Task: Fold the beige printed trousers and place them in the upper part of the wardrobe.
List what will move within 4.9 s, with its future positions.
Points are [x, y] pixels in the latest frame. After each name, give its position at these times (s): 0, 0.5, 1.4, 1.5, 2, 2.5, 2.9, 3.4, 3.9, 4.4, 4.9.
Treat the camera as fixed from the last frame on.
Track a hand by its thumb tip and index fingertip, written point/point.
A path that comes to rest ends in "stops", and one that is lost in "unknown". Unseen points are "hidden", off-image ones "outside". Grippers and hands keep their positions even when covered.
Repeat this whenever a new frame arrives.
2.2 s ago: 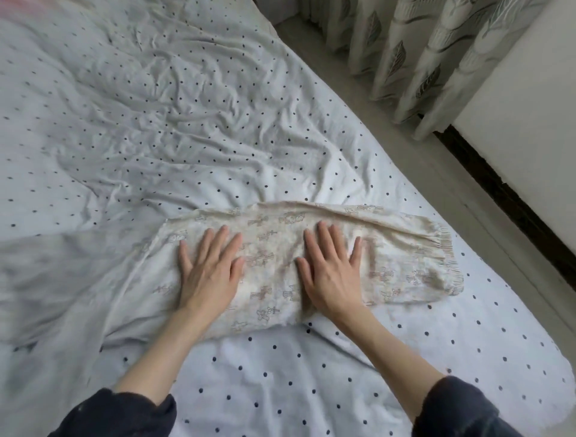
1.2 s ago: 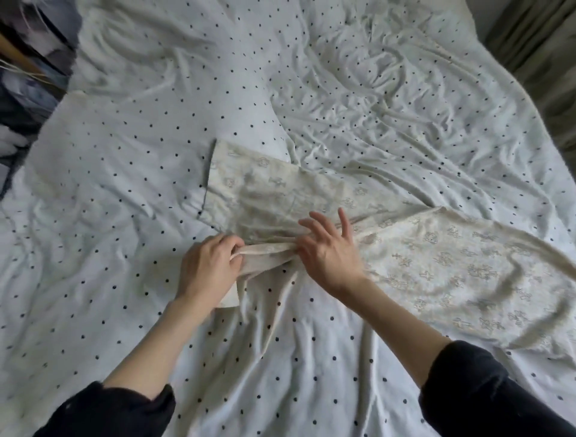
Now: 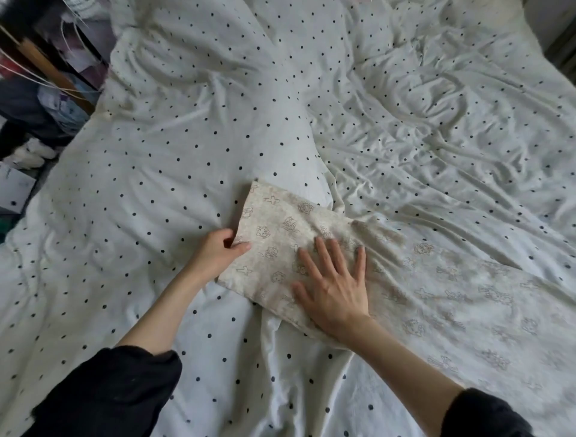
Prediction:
beige printed trousers: [423, 311] [519, 350] [547, 371] [545, 373] outside outside outside outside outside outside outside
left hand: [251, 245]/[240, 250] [335, 233]/[330, 213] [336, 277]/[332, 270] [341, 288]/[341, 281] [494, 310]/[498, 269] [568, 401]/[536, 351] [439, 367]/[471, 348] [481, 391]/[465, 387] [463, 350]/[460, 364] outside outside/[555, 343]
right hand: [293, 280]/[300, 245] [389, 307]/[389, 284] [411, 323]/[410, 282] [405, 321]/[407, 284] [540, 371]/[526, 330] outside [559, 334]/[571, 296] [533, 263]/[516, 259] [532, 296]/[524, 264] outside outside

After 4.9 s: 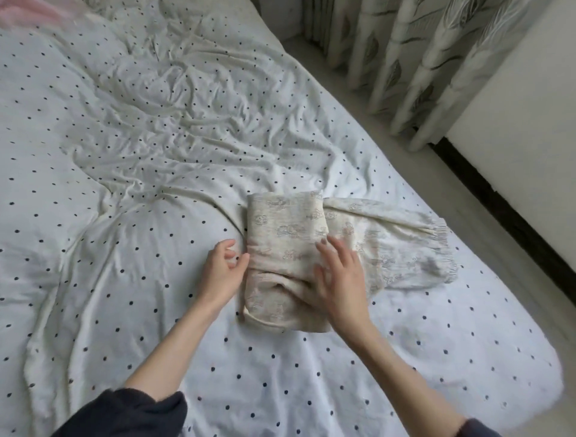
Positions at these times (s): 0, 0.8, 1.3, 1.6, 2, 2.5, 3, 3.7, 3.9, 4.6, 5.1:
beige printed trousers: [333, 252] [270, 246] [297, 251] [297, 253] [298, 254] [301, 256] [278, 257] [266, 268] [267, 276] hidden hidden
left hand: [246, 252]/[236, 239] [219, 225]/[213, 198] [249, 245]/[235, 237] [262, 247]/[255, 239] [268, 251]/[257, 242] [286, 245]/[270, 233] [280, 256]/[282, 244] [272, 232]/[253, 222] [257, 249]/[249, 241] unknown
right hand: [319, 262]/[314, 246] [247, 255]/[238, 236] [302, 271]/[298, 251] [326, 254]/[322, 254] [352, 249]/[356, 260] [334, 257]/[334, 248] [284, 287]/[272, 279] [276, 290]/[279, 291] [285, 294]/[302, 290] unknown

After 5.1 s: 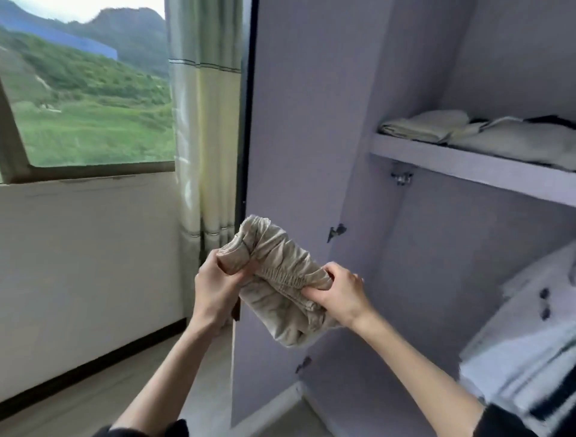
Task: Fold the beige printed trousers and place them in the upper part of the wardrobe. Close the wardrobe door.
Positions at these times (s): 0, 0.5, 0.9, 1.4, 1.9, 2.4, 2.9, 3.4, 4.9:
beige printed trousers: [279, 281] [407, 164] [505, 111] [572, 78] [564, 117] [555, 112] [544, 100] outside outside
wardrobe door with long black handle: [301, 180] [301, 180] [301, 180] [301, 180] [301, 180] [301, 180] [301, 180] [301, 180] [275, 136]
left hand: [263, 264]/[244, 251] [389, 153]/[374, 144] [490, 97]/[471, 89] [550, 71]/[530, 70] [536, 113]/[515, 95] [537, 112]/[545, 111] [521, 100]/[531, 95] [443, 133]/[455, 130] [287, 152]/[294, 131]
right hand: [297, 287]/[314, 281] [425, 177]/[445, 173] [530, 115]/[560, 107] outside outside [567, 114]/[571, 116] [566, 102]/[569, 95] [474, 138]/[475, 135] [288, 189]/[296, 177]

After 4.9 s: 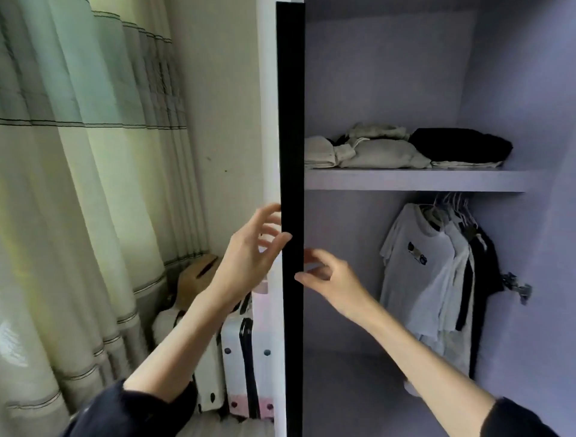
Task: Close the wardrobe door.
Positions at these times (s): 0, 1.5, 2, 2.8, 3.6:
wardrobe door with long black handle: [284, 221] [327, 181] [358, 190] stops
plain wardrobe door without handle: [556, 261] [556, 261] [556, 261] outside [553, 170]
left hand: [290, 233]/[287, 205] [377, 226]/[386, 200] [479, 261]/[489, 241] outside [440, 239]/[402, 199]
right hand: [294, 275]/[293, 255] [402, 227]/[405, 212] outside outside [461, 228]/[468, 192]

